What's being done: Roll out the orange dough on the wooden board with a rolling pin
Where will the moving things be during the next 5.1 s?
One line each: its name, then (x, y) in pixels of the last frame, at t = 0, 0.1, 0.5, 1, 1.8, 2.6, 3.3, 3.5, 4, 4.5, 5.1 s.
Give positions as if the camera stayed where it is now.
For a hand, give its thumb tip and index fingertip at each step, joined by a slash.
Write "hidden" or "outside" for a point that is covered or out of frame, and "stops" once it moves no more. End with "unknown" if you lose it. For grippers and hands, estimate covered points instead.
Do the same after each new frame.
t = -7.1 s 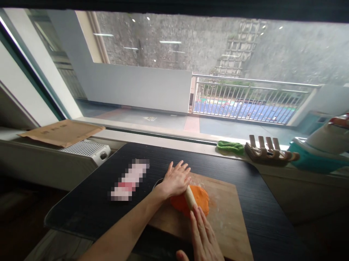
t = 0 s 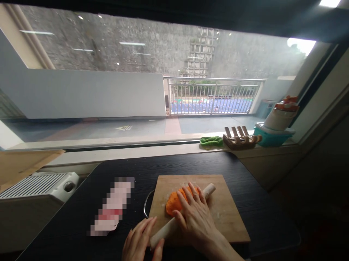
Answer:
wooden rolling pin: (184, 212) (183, 209) (183, 209) (186, 205) (181, 201) (185, 202) (185, 197) (187, 212) (186, 209) (186, 209) (185, 204)
right hand: (173, 207)/(176, 190) (171, 201)/(174, 186) (174, 194)/(173, 183) (200, 170)/(197, 165) (192, 172)/(192, 168) (200, 178)/(199, 176) (197, 176)/(198, 169) (202, 189)/(202, 178) stops

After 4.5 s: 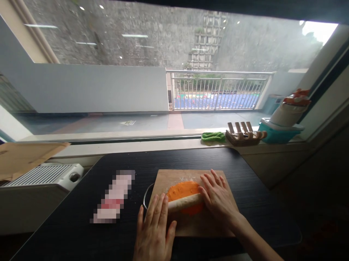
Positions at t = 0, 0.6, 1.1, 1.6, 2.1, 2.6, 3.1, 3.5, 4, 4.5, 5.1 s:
wooden rolling pin: (184, 202) (183, 198) (183, 198) (184, 197) (183, 196) (182, 196) (183, 192) (182, 199) (182, 201) (184, 197) (187, 192)
left hand: (170, 217)/(168, 195) (170, 208)/(168, 188) (169, 208)/(168, 188) (169, 209)/(168, 188) (170, 206)/(168, 186) (170, 204)/(168, 185) (170, 196)/(168, 181) (170, 206)/(169, 187) (167, 193)/(168, 181) (174, 175)/(171, 168) (181, 170)/(176, 164)
right hand: (200, 184)/(200, 175) (199, 182)/(199, 173) (199, 183)/(198, 174) (199, 183)/(199, 174) (198, 182)/(198, 174) (198, 182)/(197, 174) (197, 178)/(196, 171) (198, 186)/(197, 177) (195, 209)/(197, 189) (191, 216)/(195, 193) (195, 206)/(198, 186)

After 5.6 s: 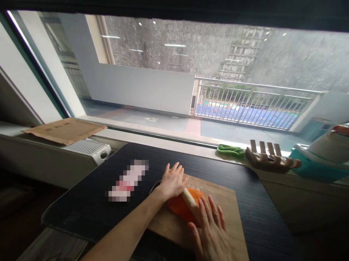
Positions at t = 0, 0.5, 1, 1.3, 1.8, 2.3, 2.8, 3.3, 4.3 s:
wooden rolling pin: (189, 200) (186, 200) (188, 202) (197, 198) (193, 200) (187, 201) (197, 188) (214, 192) (198, 195)
left hand: (189, 176)/(186, 170) (188, 178)/(185, 170) (189, 179)/(186, 170) (199, 177)/(196, 168) (194, 175)/(191, 170) (184, 179)/(184, 171) (187, 207)/(189, 189) (189, 221)/(191, 200) (186, 194)/(189, 181)
right hand: (192, 224)/(200, 200) (188, 224)/(196, 202) (191, 221)/(195, 201) (201, 210)/(206, 196) (199, 216)/(204, 198) (194, 222)/(197, 203) (210, 211)/(207, 200) (223, 216)/(220, 208) (205, 219)/(212, 201)

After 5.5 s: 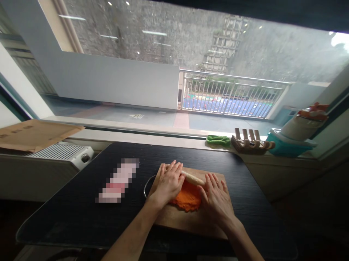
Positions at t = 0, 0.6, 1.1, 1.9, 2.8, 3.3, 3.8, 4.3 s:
wooden rolling pin: (193, 179) (191, 182) (183, 185) (181, 195) (173, 191) (175, 191) (173, 191) (171, 190)
left hand: (183, 175)/(183, 166) (181, 174)/(181, 168) (173, 188)/(175, 177) unknown
right hand: (199, 190)/(206, 178) (196, 194)/(204, 181) (197, 176)/(200, 170) (180, 178)/(181, 170) (155, 172)/(157, 166) (157, 173)/(161, 165) (159, 168)/(164, 160) unknown

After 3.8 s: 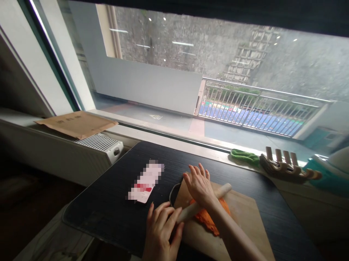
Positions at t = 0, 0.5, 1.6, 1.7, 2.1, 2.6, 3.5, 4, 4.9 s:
wooden rolling pin: (202, 204) (201, 204) (200, 203) (204, 209) (200, 204) (202, 206) (207, 218) (207, 217) (202, 206)
left hand: (178, 223)/(183, 209) (177, 224)/(182, 210) (176, 222)/(181, 208) (177, 228)/(183, 214) (175, 225)/(181, 211) (179, 229)/(187, 215) (180, 246)/(187, 227) (181, 247)/(187, 229) (177, 233)/(183, 214)

